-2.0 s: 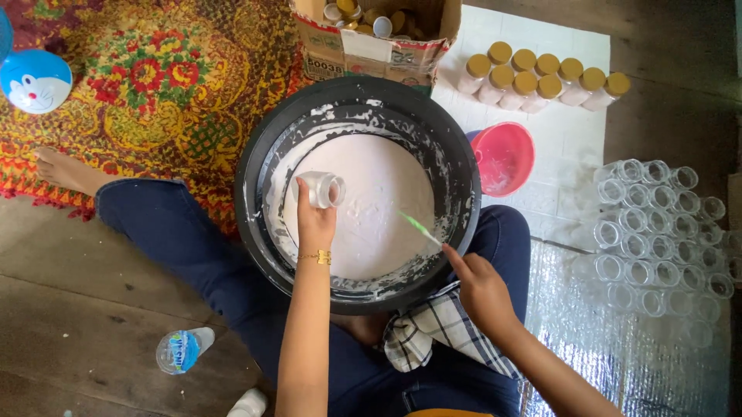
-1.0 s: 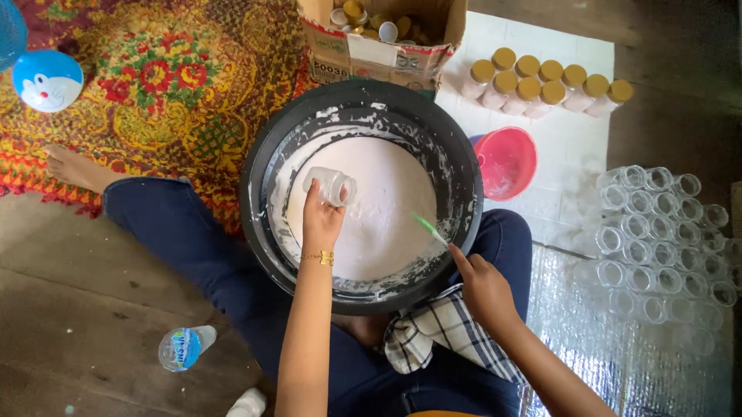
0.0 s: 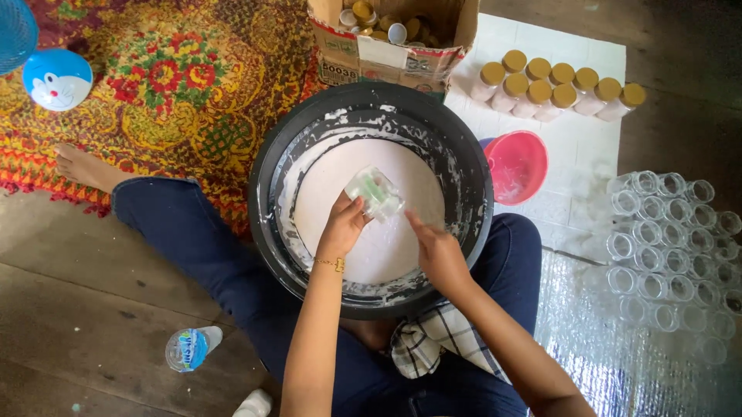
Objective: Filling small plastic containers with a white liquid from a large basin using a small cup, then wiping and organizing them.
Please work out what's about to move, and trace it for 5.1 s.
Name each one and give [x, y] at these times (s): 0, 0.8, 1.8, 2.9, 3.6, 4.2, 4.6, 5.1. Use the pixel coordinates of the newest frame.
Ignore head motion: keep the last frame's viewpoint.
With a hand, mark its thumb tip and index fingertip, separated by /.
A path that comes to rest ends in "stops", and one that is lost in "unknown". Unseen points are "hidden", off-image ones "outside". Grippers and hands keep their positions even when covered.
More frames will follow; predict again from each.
small clear plastic jar: [374, 193] [372, 194] [339, 187] [363, 190] [335, 181] [351, 193] [361, 194] [351, 188]
green spatula with white handle: [393, 204] [376, 215] [436, 239] [384, 193] [407, 218] [429, 240] [398, 206] [403, 224]
left hand: [361, 197]/[362, 181] [353, 202]/[359, 175] [321, 184]/[333, 177] [352, 184]/[353, 179] [313, 183]/[327, 172] [333, 186]/[340, 184] [350, 180]/[349, 181] [330, 184]/[340, 178]
right hand: [427, 238]/[406, 208] [398, 240]/[387, 223] [466, 278]/[454, 243] [418, 216]/[397, 194] [441, 246]/[427, 226] [469, 273]/[441, 245] [442, 231]/[409, 209] [435, 254]/[421, 231]

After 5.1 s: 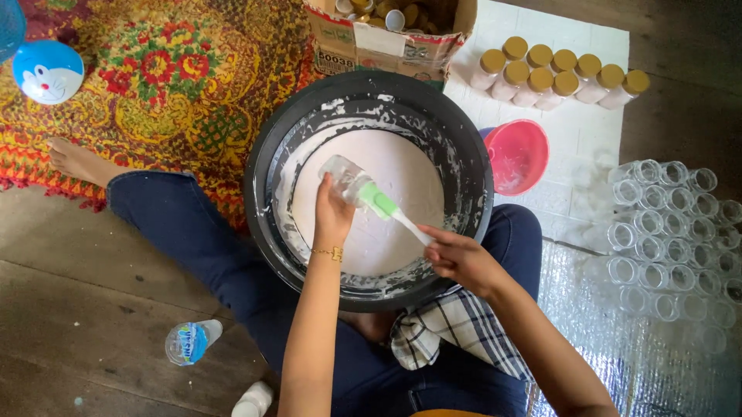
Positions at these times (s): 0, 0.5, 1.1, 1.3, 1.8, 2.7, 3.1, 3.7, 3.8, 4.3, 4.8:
small clear plastic jar: [347, 181] [350, 182] [371, 189] [371, 187] [372, 185] [355, 188] [358, 191] [379, 200] [377, 198] [344, 178] [349, 184]
green spatula with white handle: [401, 218] [435, 240] [389, 207] [390, 210] [387, 207] [437, 247] [416, 240] [387, 227] [385, 223] [399, 222] [434, 244]
left hand: [325, 177]/[335, 171] [336, 176]/[338, 172] [359, 185]/[360, 180] [359, 183]/[359, 177] [363, 188]/[356, 170] [327, 179]/[341, 168] [340, 184]/[346, 178] [358, 201]/[366, 171] [356, 200]/[365, 169] [319, 185]/[330, 169] [336, 183]/[341, 174]
right hand: [434, 249]/[420, 225] [475, 277]/[445, 250] [420, 234]/[405, 230] [413, 232]/[400, 217] [414, 233]/[399, 216] [473, 288]/[454, 253] [456, 284]/[438, 252] [410, 245]/[400, 233] [411, 246]/[398, 232] [421, 258]/[410, 236] [465, 284]/[453, 253]

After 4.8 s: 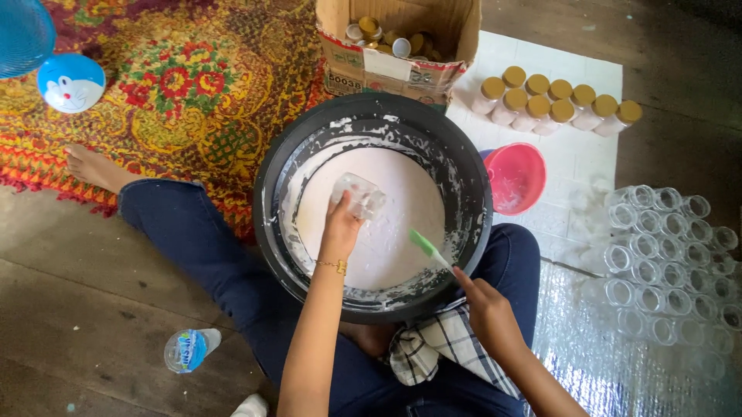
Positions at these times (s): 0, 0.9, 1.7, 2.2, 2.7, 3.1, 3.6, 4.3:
small clear plastic jar: [358, 197] [375, 212] [347, 196] [367, 198] [371, 201] [362, 199] [369, 201] [370, 200]
green spatula with white handle: [438, 256] [382, 239] [411, 238] [435, 246] [410, 224] [405, 223] [390, 220] [388, 219]
left hand: [346, 195]/[351, 187] [359, 221]/[363, 181] [320, 203]/[332, 173] [354, 195]/[353, 192] [364, 197]/[362, 190] [348, 199]/[350, 190] [356, 201]/[356, 192] [360, 204]/[361, 180]
right hand: [468, 296]/[456, 265] [408, 264]/[395, 247] [437, 268]/[423, 249] [477, 279]/[445, 254] [446, 254]/[423, 228] [438, 255]/[425, 233] [419, 244]/[406, 228] [415, 252]/[401, 232]

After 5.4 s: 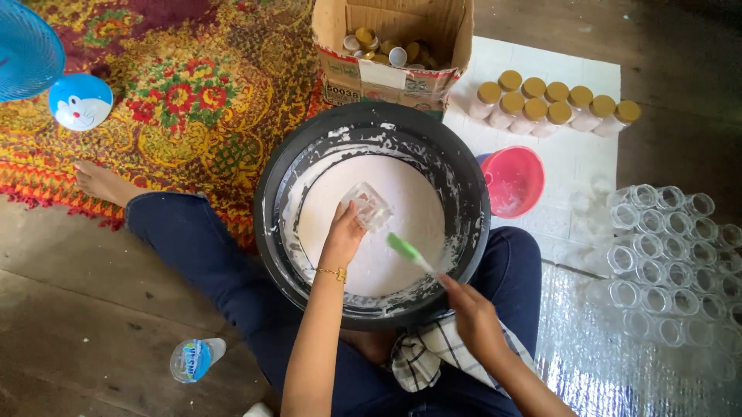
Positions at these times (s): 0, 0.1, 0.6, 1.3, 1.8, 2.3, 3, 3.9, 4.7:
small clear plastic jar: [368, 207] [373, 209] [382, 215] [359, 200] [354, 202] [366, 208] [364, 205] [372, 207] [342, 201]
green spatula with white handle: [421, 261] [414, 251] [391, 237] [397, 233] [441, 268] [408, 231] [398, 229] [383, 226] [400, 234]
left hand: [353, 207]/[358, 196] [357, 209]/[367, 197] [367, 213]/[371, 197] [337, 200]/[351, 188] [337, 198]/[353, 194] [358, 199]/[359, 199] [351, 200]/[352, 196] [362, 203]/[358, 193] [320, 206]/[331, 186]
right hand: [453, 302]/[441, 275] [441, 288]/[429, 262] [419, 259]/[407, 245] [421, 270]/[413, 251] [476, 314]/[459, 278] [456, 257]/[421, 237] [433, 255]/[415, 238] [410, 255]/[396, 237] [425, 273]/[411, 249]

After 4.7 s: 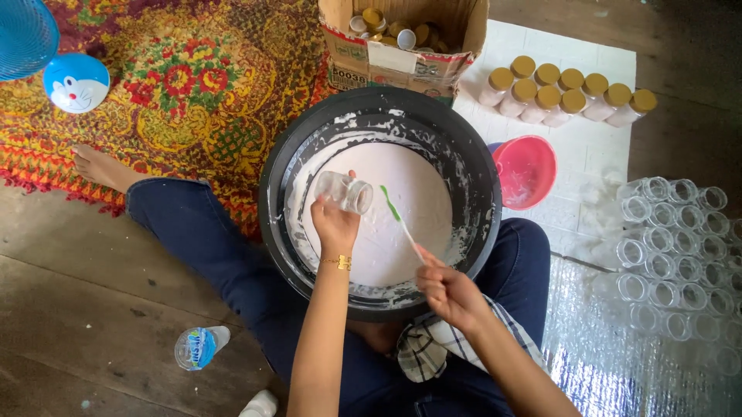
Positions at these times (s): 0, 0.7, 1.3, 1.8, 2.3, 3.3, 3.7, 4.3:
small clear plastic jar: [344, 192] [359, 197] [379, 202] [379, 202] [351, 193] [378, 206] [378, 205] [340, 191]
green spatula with white handle: [405, 228] [431, 255] [395, 230] [394, 227] [410, 240] [395, 233] [390, 227] [441, 242]
left hand: [322, 197]/[334, 176] [341, 190]/[353, 184] [359, 200]/[369, 177] [358, 200]/[369, 175] [325, 189]/[346, 175] [357, 204]/[365, 178] [347, 206]/[362, 176] [326, 187]/[329, 176]
right hand: [429, 268]/[415, 244] [464, 297]/[449, 265] [420, 248]/[409, 235] [419, 261]/[407, 240] [441, 273]/[426, 257] [426, 255]/[413, 243] [417, 262]/[403, 240] [467, 293]/[460, 262]

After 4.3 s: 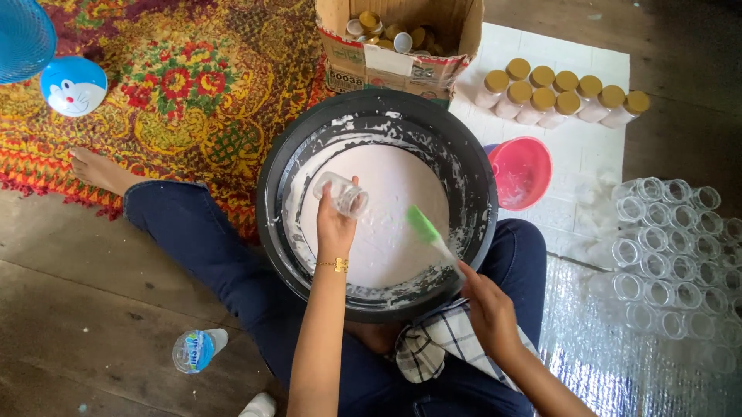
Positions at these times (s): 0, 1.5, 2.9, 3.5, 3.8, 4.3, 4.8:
small clear plastic jar: [341, 195] [360, 195] [371, 196] [374, 202] [348, 189] [366, 193] [374, 204]
green spatula with white handle: [441, 244] [401, 226] [391, 222] [391, 220] [412, 235] [435, 249] [391, 224]
left hand: [327, 190]/[330, 180] [355, 191]/[351, 185] [363, 193]/[362, 185] [361, 205]/[369, 180] [329, 193]/[342, 174] [354, 195]/[353, 180] [367, 201]/[361, 180]
right hand: [467, 295]/[459, 263] [435, 249]/[418, 232] [415, 245]/[404, 231] [413, 256]/[403, 233] [436, 279]/[424, 250] [470, 293]/[456, 263] [415, 251]/[402, 234]

